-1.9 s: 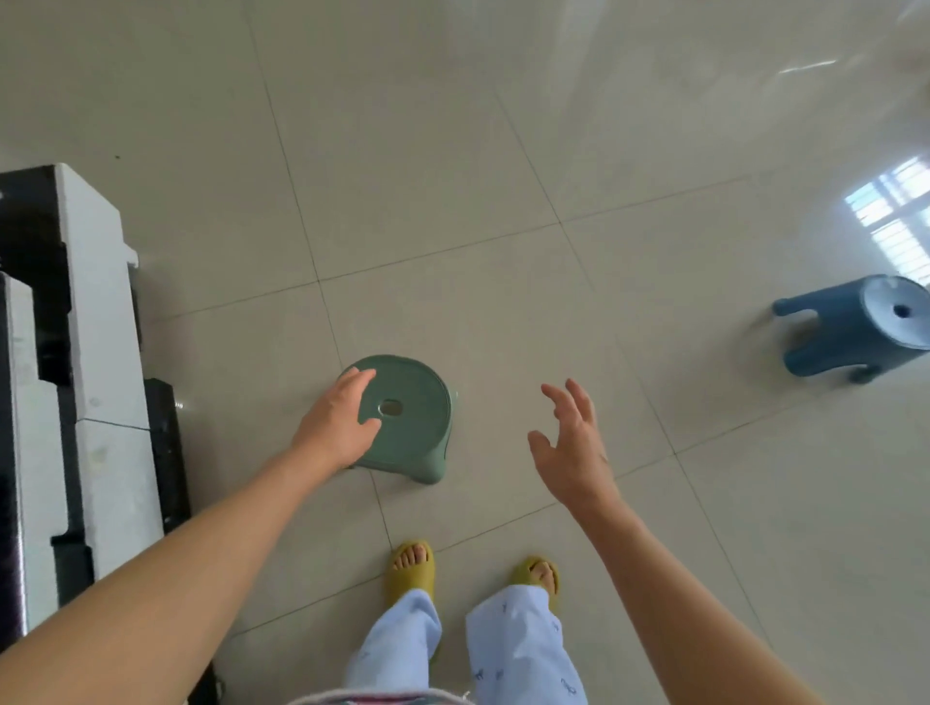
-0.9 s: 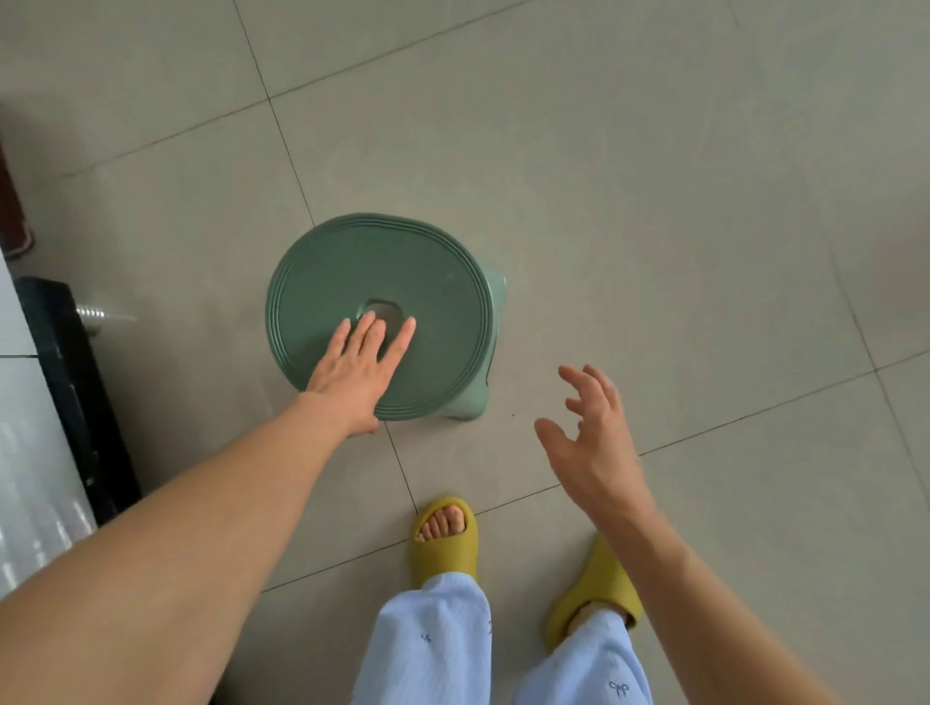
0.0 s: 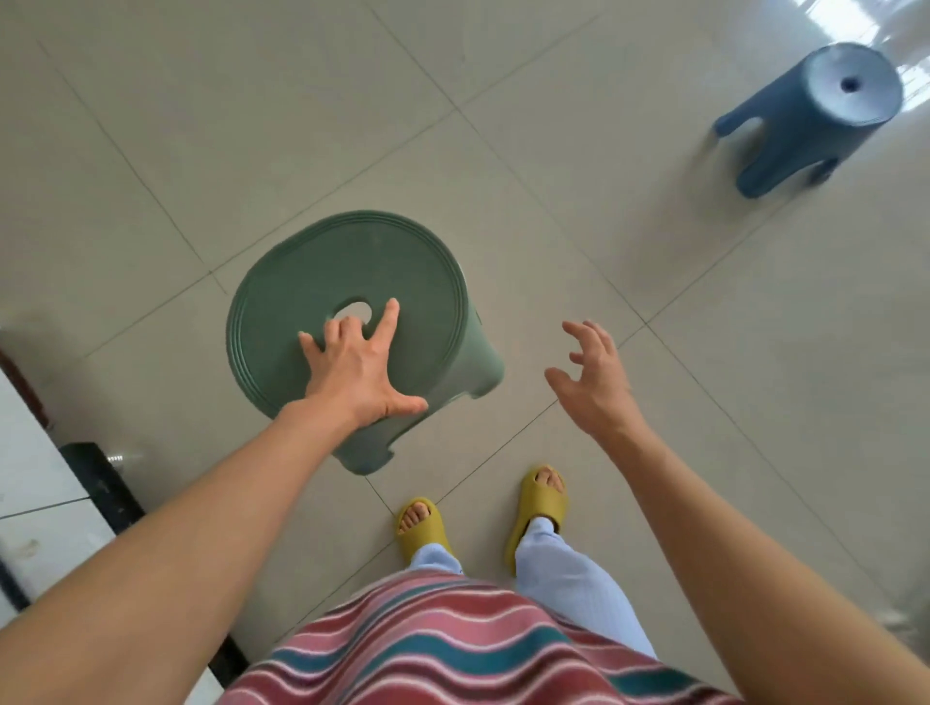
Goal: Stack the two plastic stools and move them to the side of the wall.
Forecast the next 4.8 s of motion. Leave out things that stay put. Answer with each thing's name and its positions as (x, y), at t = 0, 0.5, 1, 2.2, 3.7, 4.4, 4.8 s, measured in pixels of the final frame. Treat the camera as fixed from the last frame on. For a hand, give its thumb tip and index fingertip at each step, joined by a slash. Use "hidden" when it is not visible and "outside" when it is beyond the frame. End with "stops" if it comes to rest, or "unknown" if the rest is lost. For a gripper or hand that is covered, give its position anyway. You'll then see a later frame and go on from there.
green plastic stool: (357, 323) (520, 224) (691, 90) outside outside outside outside
blue plastic stool: (821, 110) (821, 110) (821, 110) (821, 110) (821, 110) (849, 111) outside
left hand: (429, 400)/(391, 293) (584, 324)/(558, 200) (738, 199)/(731, 74) outside (802, 32)/outside (801, 29)/outside outside
right hand: (548, 368)/(563, 320) (729, 305)/(739, 258) (883, 222)/(899, 178) outside (838, 72)/(838, 69) (835, 76)/(876, 63) outside

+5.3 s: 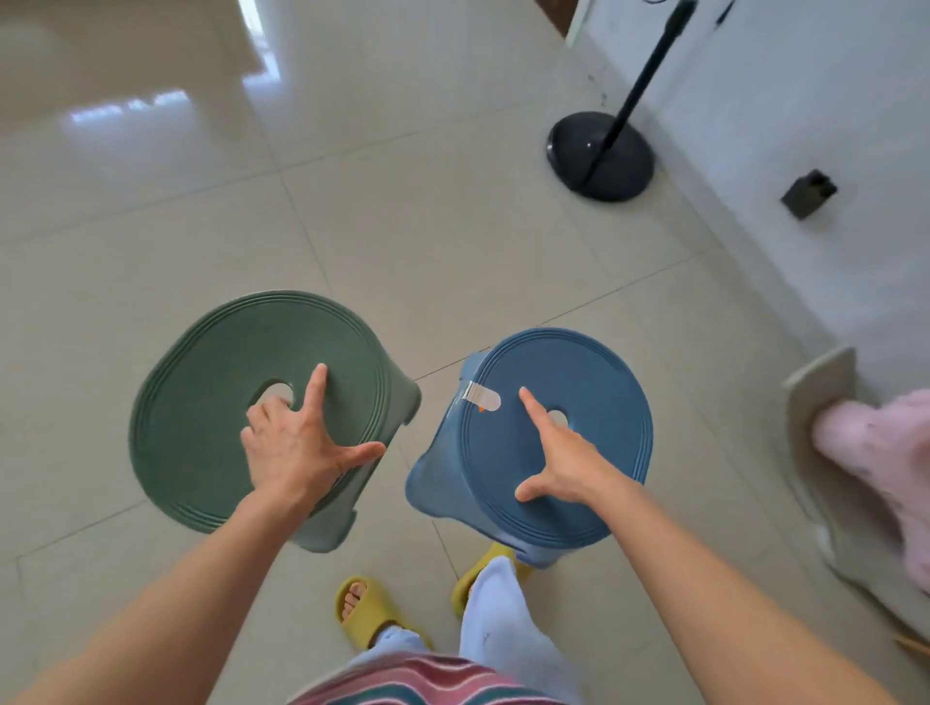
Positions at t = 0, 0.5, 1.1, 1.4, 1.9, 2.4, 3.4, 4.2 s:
green plastic stool: (270, 410) (539, 285) (706, 166) (737, 97) (810, 70) (768, 128) (724, 176) (842, 141)
blue plastic stool: (543, 436) (738, 434) (846, 382) (855, 318) (873, 254) (834, 264) (779, 300) (889, 218)
left hand: (386, 440)/(317, 363) (622, 357)/(583, 259) (769, 242)/(750, 158) (791, 162)/(778, 96) (850, 129)/(838, 74) (794, 169)/(782, 133) (740, 209)/(734, 181) (868, 175)/(863, 136)
right hand: (514, 493)/(525, 386) (722, 472)/(754, 371) (835, 389)/(882, 315) (843, 310)/(887, 254) (859, 247)/(897, 206) (819, 264)/(840, 230) (773, 302)/(780, 275) (828, 190)/(833, 207)

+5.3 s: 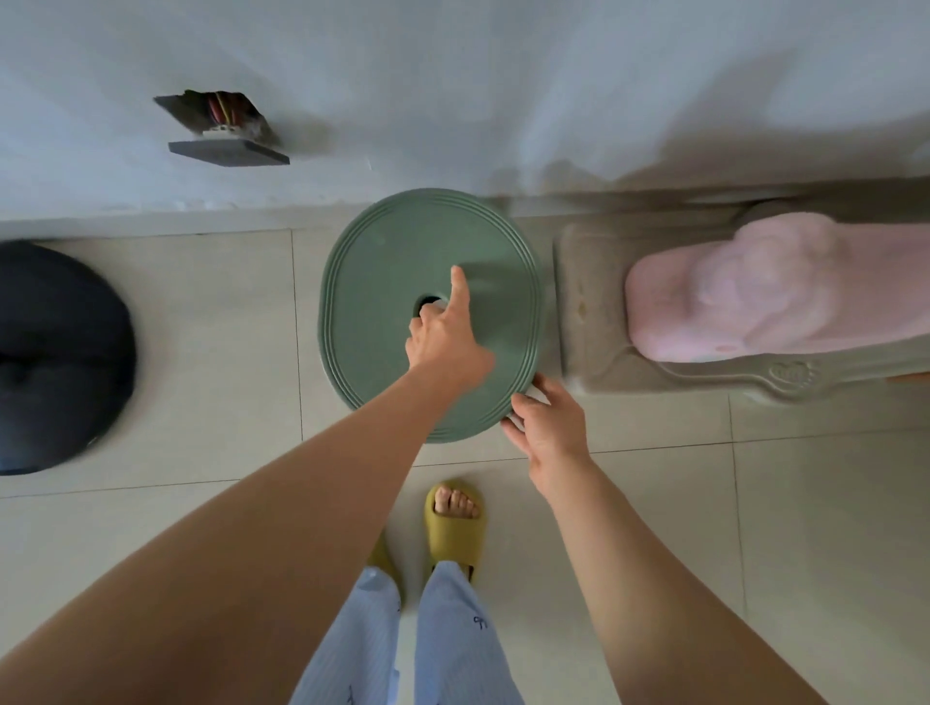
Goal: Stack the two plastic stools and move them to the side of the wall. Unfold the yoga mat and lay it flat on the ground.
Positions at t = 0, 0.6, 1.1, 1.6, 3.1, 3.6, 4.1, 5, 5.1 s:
green plastic stool: (432, 311) (439, 313) (476, 265) (479, 264) (477, 288) (477, 288) (477, 288) hidden hidden
left hand: (475, 348)/(456, 261) (399, 389)/(338, 325) (426, 351)/(387, 276) (430, 341)/(413, 273) unknown
right hand: (510, 401)/(519, 373) (478, 402)/(507, 377) (516, 347)/(542, 336) (527, 339)/(561, 325) unknown

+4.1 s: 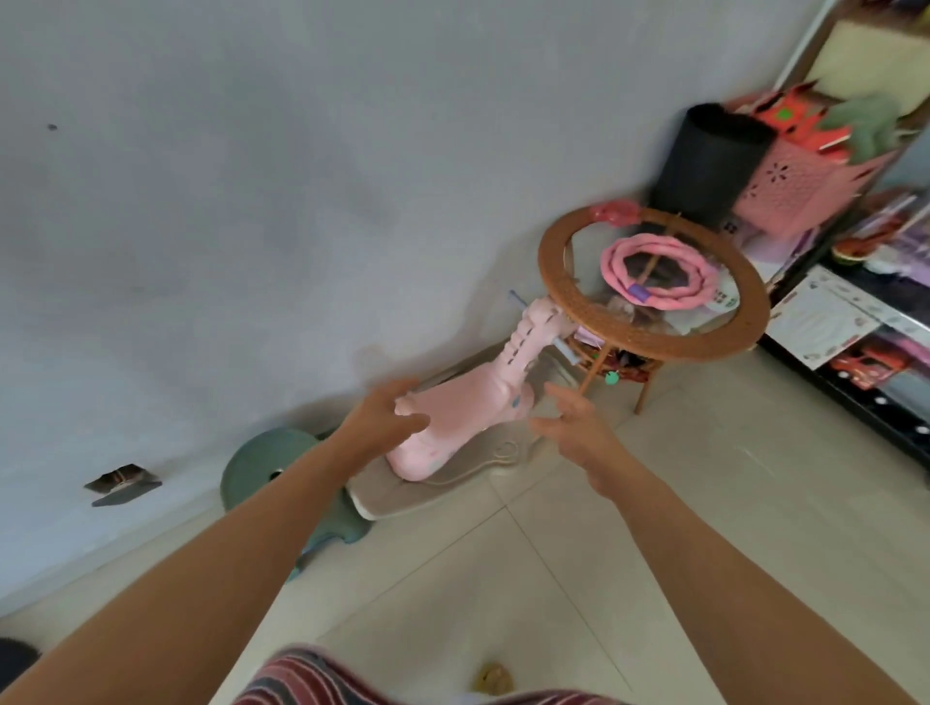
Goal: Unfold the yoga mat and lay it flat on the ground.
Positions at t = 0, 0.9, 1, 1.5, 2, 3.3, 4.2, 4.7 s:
black yoga mat: (709, 167) (709, 167) (709, 167) (709, 167) (709, 167) (709, 167) (737, 186) (765, 226)
left hand: (432, 420)/(417, 378) (632, 280)/(631, 261) (646, 279)/(641, 259) (747, 271)/(740, 267) (788, 241)/(769, 230) (778, 145)/(752, 136) (779, 143)/(738, 128) (798, 182)/(770, 166)
right hand: (528, 418)/(537, 383) (698, 303)/(704, 288) (710, 295)/(717, 282) (813, 273)/(810, 263) (838, 241)/(828, 231) (773, 138)/(758, 120) (801, 208)/(787, 174) (820, 200)/(814, 157)

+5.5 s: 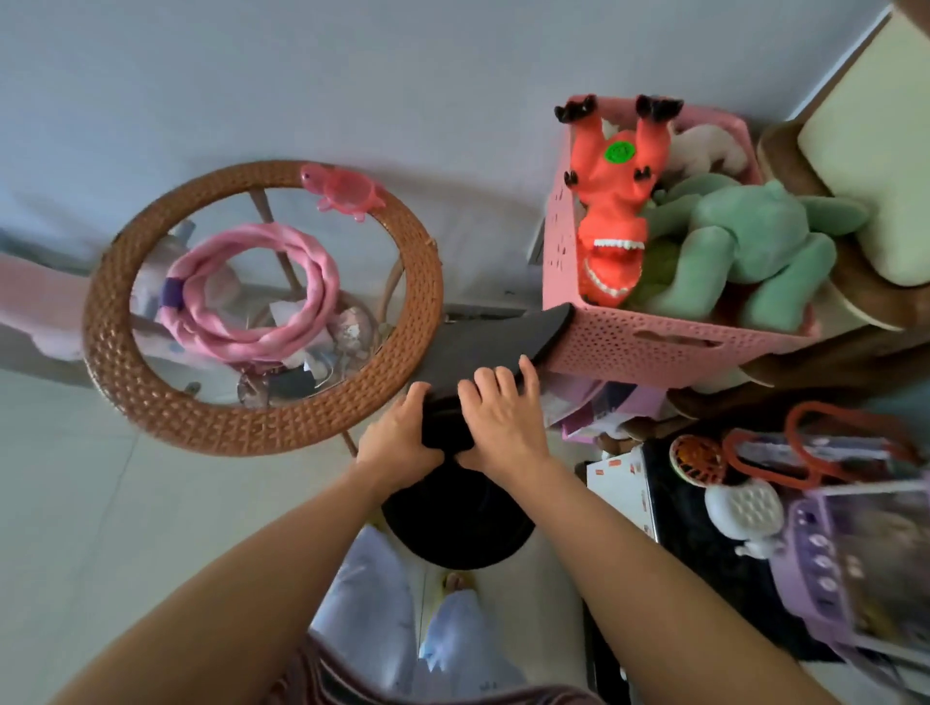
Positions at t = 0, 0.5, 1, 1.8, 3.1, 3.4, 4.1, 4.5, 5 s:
black yoga mat: (462, 472) (410, 551) (294, 666) outside outside outside outside outside outside
left hand: (443, 449)/(433, 391) (366, 544)/(371, 476) outside/(188, 624) outside unknown
right hand: (470, 479)/(481, 411) (385, 545)/(410, 461) outside/(266, 632) outside unknown

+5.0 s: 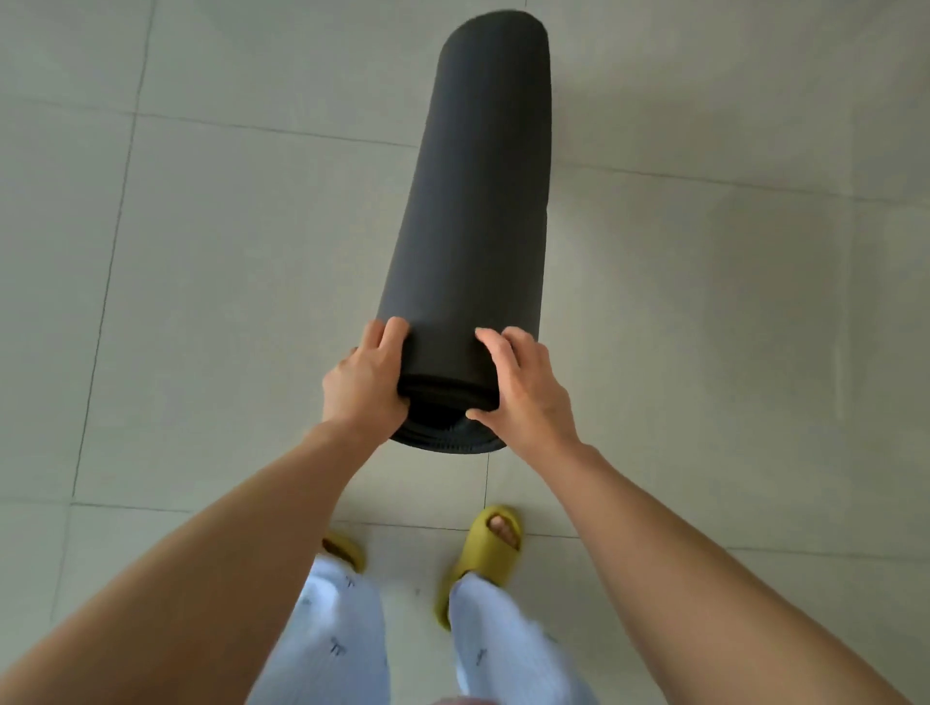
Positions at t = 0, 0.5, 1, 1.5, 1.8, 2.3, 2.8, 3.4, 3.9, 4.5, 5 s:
black yoga mat: (477, 233) (446, 289) (427, 286) (421, 295) (417, 297) (372, 305) (354, 293) (399, 296) (434, 310) (481, 319) (486, 296)
left hand: (391, 387)/(397, 337) (383, 406)/(390, 375) (386, 362)/(386, 334) (405, 372)/(402, 325) (415, 373)/(399, 331) (282, 326)/(273, 307) (344, 365)/(354, 319) (431, 382)/(449, 340) (497, 399)/(512, 377) (539, 408)/(568, 377) (494, 397)/(511, 364)
right hand: (472, 412)/(481, 333) (443, 423)/(445, 369) (432, 377)/(428, 329) (445, 342)/(471, 320) (440, 338)/(455, 343) (360, 341)/(365, 310) (377, 364)/(361, 330) (481, 390)/(489, 357) (517, 376)/(528, 351) (563, 397)/(568, 375) (595, 416)/(637, 389)

